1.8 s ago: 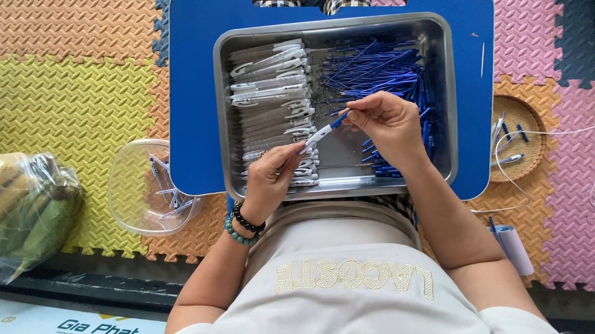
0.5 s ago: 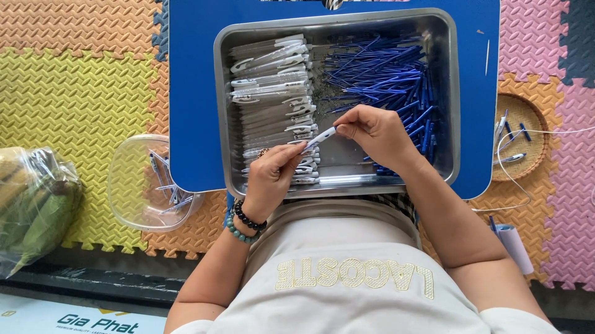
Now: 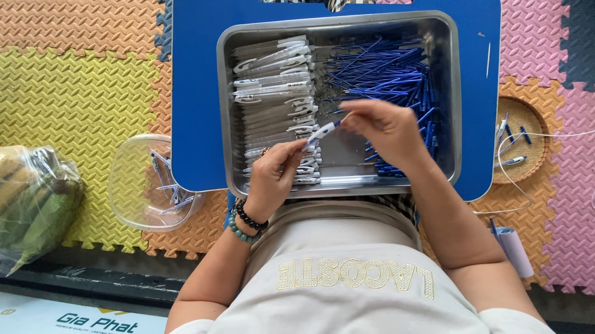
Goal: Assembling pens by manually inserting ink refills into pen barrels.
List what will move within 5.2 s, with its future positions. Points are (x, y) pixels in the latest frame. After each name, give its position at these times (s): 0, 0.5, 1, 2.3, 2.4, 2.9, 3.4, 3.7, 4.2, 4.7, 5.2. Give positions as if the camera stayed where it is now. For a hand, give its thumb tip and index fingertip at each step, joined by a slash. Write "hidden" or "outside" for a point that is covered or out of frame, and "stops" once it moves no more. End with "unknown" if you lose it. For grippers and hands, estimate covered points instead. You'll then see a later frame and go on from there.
white pen barrel: (314, 138) (210, 123) hidden hidden hidden hidden hidden hidden hidden hidden hidden
white pen barrel: hidden hidden hidden (324, 141) (326, 142) (313, 135) (303, 131) (308, 129) (311, 132) (318, 137) (307, 134)
left hand: (299, 153)/(307, 141) (208, 134)/(198, 118) (140, 135)/(126, 123) (315, 160)/(317, 146) (315, 160)/(317, 146) (306, 155)/(310, 134) (291, 150)/(299, 131) (294, 154)/(303, 131) (295, 151)/(306, 130) (298, 156)/(314, 136) (292, 152)/(303, 132)
right hand: (349, 118)/(342, 107) (353, 115)/(351, 114) (346, 117)/(346, 117) (349, 122)/(353, 114) (350, 120)/(354, 113) (397, 95)/(393, 93) (381, 96)/(384, 95) (395, 79)/(384, 68) (393, 91)/(391, 92) (391, 85)/(376, 92) (351, 122)/(346, 120)

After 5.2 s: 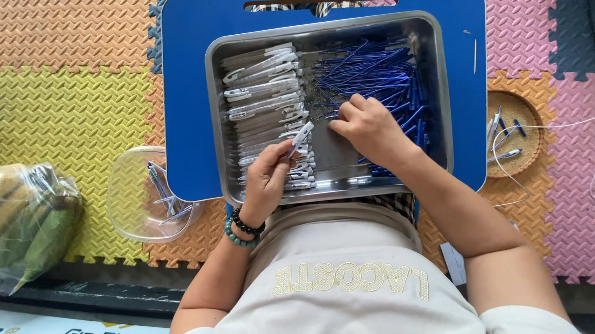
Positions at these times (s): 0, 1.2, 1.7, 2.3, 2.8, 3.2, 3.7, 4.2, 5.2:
white pen barrel: (298, 140) (308, 140) (309, 141) (311, 146) (311, 146) (314, 149) (314, 148) (315, 149) (121, 157)
blue pen plunger: hidden (334, 118) (332, 124) (337, 129) (339, 130) (339, 136) hidden hidden (126, 139)
left hand: (285, 158)/(295, 139) (296, 157)/(302, 142) (297, 158)/(303, 143) (298, 160)/(305, 146) (299, 161)/(305, 150) (301, 161)/(308, 151) (301, 160)/(308, 151) (302, 160)/(309, 150) (124, 175)/(121, 167)
right hand: (343, 126)/(337, 124) (341, 116)/(331, 100) (343, 118)/(341, 113) (349, 121)/(344, 122) (353, 124)/(344, 120) (348, 132)/(339, 128) (343, 136)/(331, 129) (336, 133)/(338, 144) (338, 126)/(331, 123)

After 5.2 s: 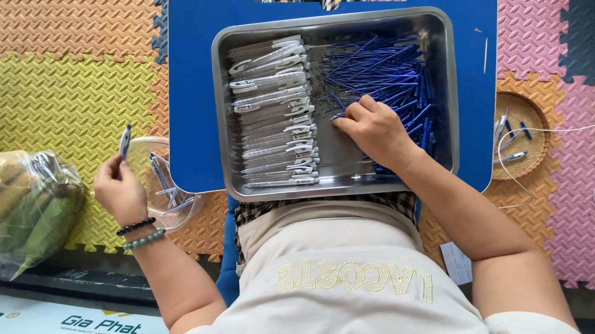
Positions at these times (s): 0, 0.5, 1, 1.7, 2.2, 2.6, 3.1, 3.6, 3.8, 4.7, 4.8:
white pen barrel: hidden hidden (302, 133) (318, 141) (304, 140) (305, 139) (310, 142) (298, 139) (302, 141) (315, 145) (316, 146)
blue ink refill: hidden hidden hidden hidden (354, 120) (344, 128) (340, 128) hidden hidden hidden hidden
left hand: (126, 164)/(123, 157) (265, 136)/(274, 130) (295, 140)/(301, 128) (312, 152)/(316, 140) (298, 149)/(301, 137) (298, 148)/(301, 136) (303, 150)/(309, 138) (292, 147)/(295, 134) (297, 148)/(300, 137) (304, 154)/(312, 143) (305, 155)/(313, 143)
right hand: (346, 122)/(339, 119) (347, 115)/(340, 110) (351, 123)/(357, 112) (349, 124)/(344, 121) (371, 114)/(374, 109) (362, 126)/(357, 121) (369, 110)/(355, 112) (391, 131)/(392, 130) (395, 155)/(395, 149) (341, 137)/(334, 126) (336, 139)/(329, 126)

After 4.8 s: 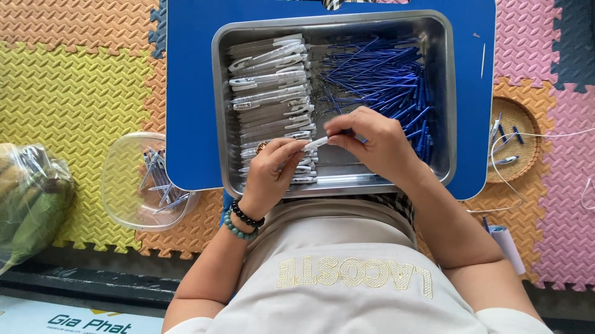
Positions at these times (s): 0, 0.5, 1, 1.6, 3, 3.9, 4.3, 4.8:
left hand: (300, 153)/(309, 142) (300, 153)/(308, 143) (301, 153)/(309, 143) (301, 154)/(309, 145) (253, 141)/(265, 134) (279, 145)/(288, 134) (288, 151)/(296, 136) (288, 151)/(296, 135)
right hand: (332, 139)/(326, 125) (345, 132)/(341, 126) (343, 137)/(337, 129) (335, 144)/(325, 138) (348, 116)/(345, 114) (336, 122)/(337, 115) (321, 134)/(316, 126) (321, 136)/(316, 131)

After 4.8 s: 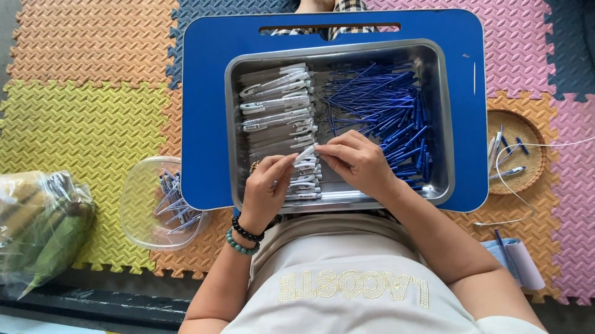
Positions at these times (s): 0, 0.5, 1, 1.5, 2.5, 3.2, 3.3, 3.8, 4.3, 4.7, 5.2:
white pen barrel: (301, 155) (306, 161) (306, 158) (304, 156) (307, 160) (295, 158) (293, 154) (293, 154) (301, 157) (283, 158) (292, 155)
blue ink refill: hidden hidden hidden hidden hidden hidden (351, 143) (335, 148) (326, 144) hidden hidden
left hand: (292, 169)/(298, 154) (295, 171)/(303, 157) (295, 169)/(302, 157) (292, 168)/(300, 155) (295, 171)/(304, 157) (286, 166)/(291, 153) (283, 164)/(290, 151) (284, 164)/(289, 150) (291, 168)/(297, 153) (277, 165)/(281, 155) (284, 166)/(286, 154)
right hand: (322, 154)/(317, 150) (326, 148)/(323, 144) (324, 152)/(320, 149) (323, 152)/(320, 149) (324, 152)/(317, 148) (356, 147)/(362, 145) (365, 143)/(364, 141) (362, 152)/(357, 146) (340, 133)/(337, 134) (387, 136)/(386, 132) (367, 145)/(364, 143)

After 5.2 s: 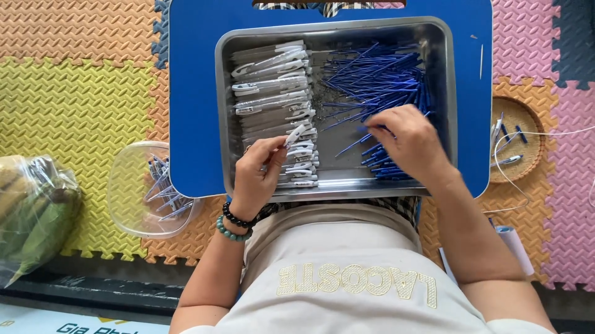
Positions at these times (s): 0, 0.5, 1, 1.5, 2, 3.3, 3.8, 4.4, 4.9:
white pen barrel: (292, 137) (301, 140) (303, 142) (304, 142) (304, 145) (304, 147) (301, 144) hidden hidden
blue pen plunger: hidden (332, 128) (326, 131) (323, 134) hidden hidden (320, 138) hidden hidden
left hand: (282, 149)/(285, 136) (289, 151)/(296, 138) (290, 153)/(299, 141) (291, 151)/(299, 141) (292, 153)/(298, 143) (295, 155)/(300, 147) (285, 155)/(294, 146) (144, 179)/(147, 178) (291, 154)/(294, 137)
right hand: (370, 128)/(368, 125) (334, 130)/(330, 122) (323, 134)/(317, 120) (330, 127)/(328, 126) (319, 138)/(323, 137) (321, 135)/(327, 150) (331, 125)/(328, 136) (338, 107)/(344, 115) (340, 114)/(340, 110)

